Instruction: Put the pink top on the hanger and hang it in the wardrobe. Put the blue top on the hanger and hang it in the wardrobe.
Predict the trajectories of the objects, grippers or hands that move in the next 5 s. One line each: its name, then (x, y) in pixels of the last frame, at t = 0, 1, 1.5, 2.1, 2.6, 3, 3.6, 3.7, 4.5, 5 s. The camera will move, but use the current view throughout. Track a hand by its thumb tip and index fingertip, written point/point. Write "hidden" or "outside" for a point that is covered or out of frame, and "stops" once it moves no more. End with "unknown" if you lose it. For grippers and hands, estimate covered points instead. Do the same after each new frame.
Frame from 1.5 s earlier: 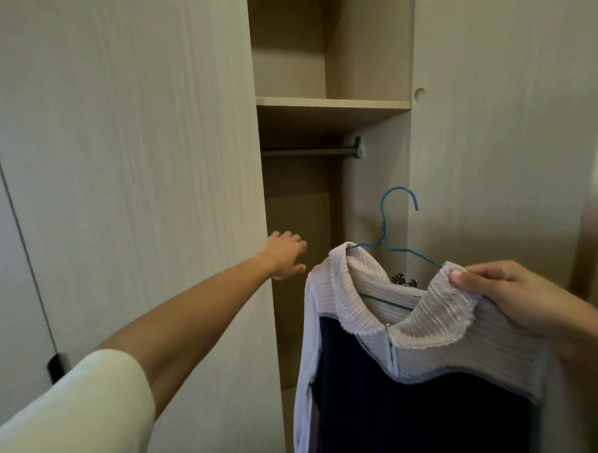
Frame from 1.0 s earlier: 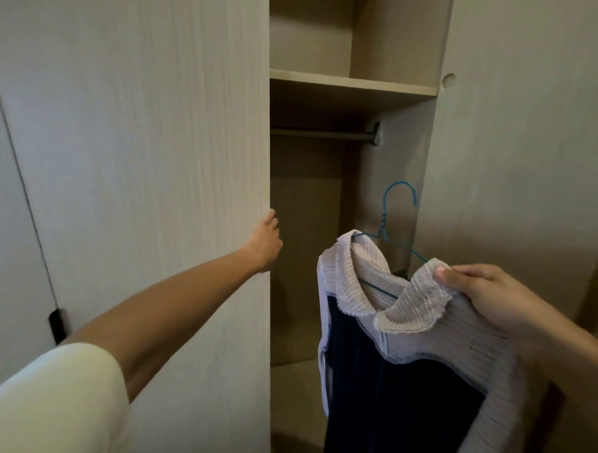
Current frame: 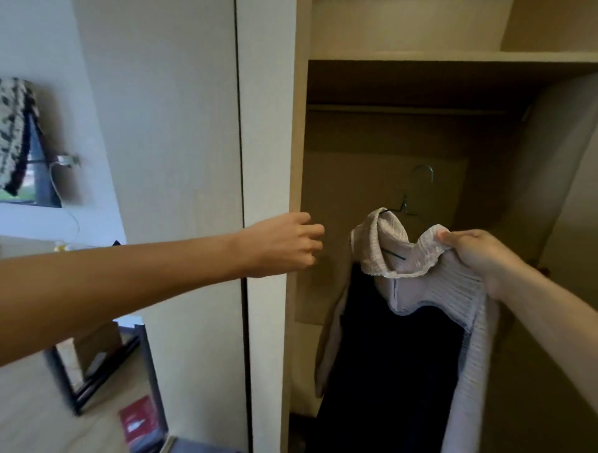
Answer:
pink and black collared top: (411, 327) (285, 328) (307, 290) (359, 259) (351, 209) (328, 191) (311, 190) (312, 192) (327, 226) (327, 226)
blue wire hanger: (405, 204) (268, 207) (283, 173) (383, 149) (369, 116) (345, 108) (331, 119) (331, 119) (340, 123) (340, 123)
left wooden wardrobe door: (273, 205) (176, 215) (206, 337) stops
left hand: (294, 254)/(311, 245) (98, 232)/(110, 235) (236, 225)/(232, 187) (359, 169)/(343, 185) (352, 128)/(349, 139) (334, 114)/(331, 121) (323, 128)/(319, 137) (323, 129)/(320, 137) (338, 150)/(329, 158) (283, 207)/(280, 219)
right hand: (431, 231)/(427, 244) (291, 234)/(296, 254) (341, 190)/(354, 203) (406, 171)/(407, 174) (384, 158)/(393, 140) (379, 141)/(390, 125) (388, 149)/(399, 136) (387, 150)/(397, 138) (372, 161)/(374, 159) (278, 194)/(276, 187)

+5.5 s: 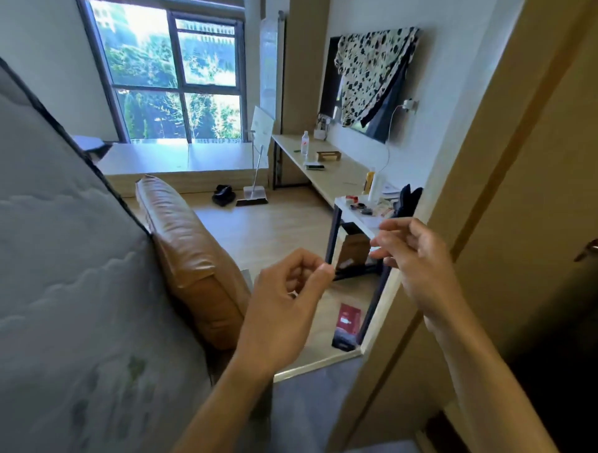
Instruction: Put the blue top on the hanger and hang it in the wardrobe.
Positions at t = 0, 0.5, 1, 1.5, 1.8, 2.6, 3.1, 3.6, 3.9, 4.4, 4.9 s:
left hand: (332, 264)/(335, 279) (270, 271)/(273, 285) (271, 228)/(273, 240) (266, 195)/(269, 201) (263, 183)/(265, 190) (283, 161)/(286, 165) (247, 135)/(250, 138) (223, 124)/(225, 126) (202, 113)/(205, 114) (156, 103)/(160, 104) (91, 109)/(95, 112)
right hand: (379, 233)/(377, 227) (310, 258)/(309, 259) (290, 232)/(288, 233) (286, 213)/(284, 214) (280, 202)/(279, 203) (290, 175)/(289, 177) (255, 145)/(253, 146) (227, 130)/(226, 131) (206, 123)/(205, 124) (161, 111)/(160, 112) (90, 121)/(89, 121)

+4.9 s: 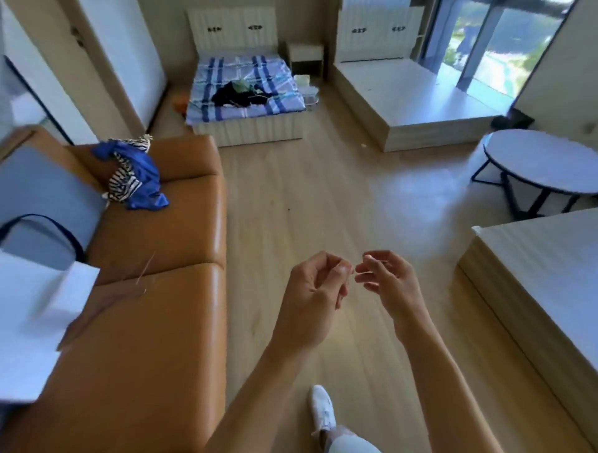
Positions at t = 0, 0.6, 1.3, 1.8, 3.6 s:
blue long-sleeved top: (140, 176) (140, 176) (140, 176) (140, 176) (136, 162)
left hand: (346, 264)/(351, 281) (215, 123)/(222, 134) (201, 67)/(205, 74) (152, 68)/(157, 72) (141, 159)/(145, 160)
right hand: (366, 259)/(362, 259) (238, 149)/(235, 151) (215, 89)/(213, 91) (167, 92)/(167, 96) (148, 162)/(152, 161)

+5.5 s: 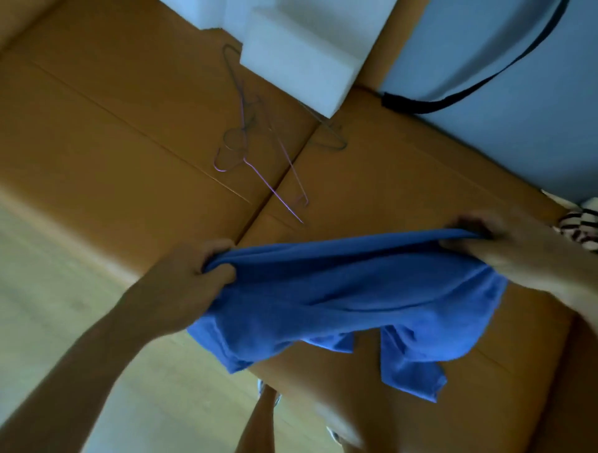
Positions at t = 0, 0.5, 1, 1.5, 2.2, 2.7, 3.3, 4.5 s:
blue long-sleeved top: (355, 294) (241, 250) (173, 231) (221, 253) hidden hidden hidden hidden
dark green wire hanger: (266, 112) (266, 112) (285, 122) (325, 60) outside hidden hidden hidden
left hand: (239, 270)/(245, 266) (259, 273)/(259, 275) (215, 277)/(244, 263) (254, 278)/(268, 258) (458, 302)/(484, 356) unknown

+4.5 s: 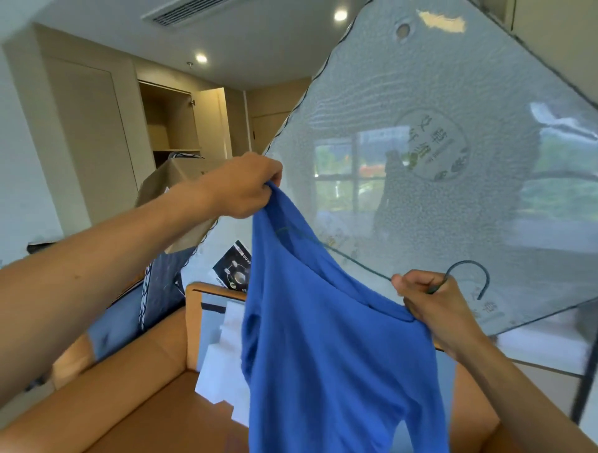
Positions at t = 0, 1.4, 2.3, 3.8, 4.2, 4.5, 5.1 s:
blue long-sleeved top: (336, 350) (334, 361) (344, 375) (413, 356) (411, 352) (410, 349) (409, 343)
dark green wire hanger: (406, 290) (346, 236) (315, 222) (387, 176) (391, 180) (394, 183) (400, 188)
left hand: (258, 187)/(269, 190) (306, 223)/(284, 235) (271, 217)/(265, 239) (259, 246)/(255, 233) unknown
right hand: (391, 276)/(412, 304) (418, 298)/(425, 308) (473, 266)/(467, 293) (522, 193)/(552, 238) unknown

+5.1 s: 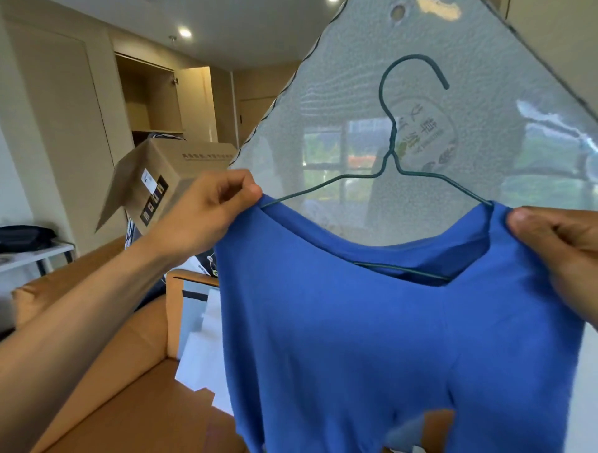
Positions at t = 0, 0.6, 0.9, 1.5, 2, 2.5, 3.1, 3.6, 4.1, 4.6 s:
blue long-sleeved top: (392, 336) (391, 347) (400, 359) (375, 362) (368, 338) (359, 338) (200, 382) outside outside outside
dark green wire hanger: (391, 173) (394, 178) (408, 186) (381, 191) (352, 153) (333, 176) (177, 233) outside outside outside
left hand: (262, 183)/(251, 212) (289, 214)/(250, 241) (279, 223)/(246, 244) (296, 214)/(263, 244) (251, 163)/(237, 202) (222, 226)/(218, 237) (63, 270)/(65, 295) outside outside outside
right hand: (515, 208)/(510, 249) (537, 199)/(559, 246) (544, 205)/(566, 247) (510, 217)/(541, 257) (518, 220)/(491, 238) (466, 214)/(457, 244) (279, 245)/(310, 265) (40, 279)/(74, 289) outside outside

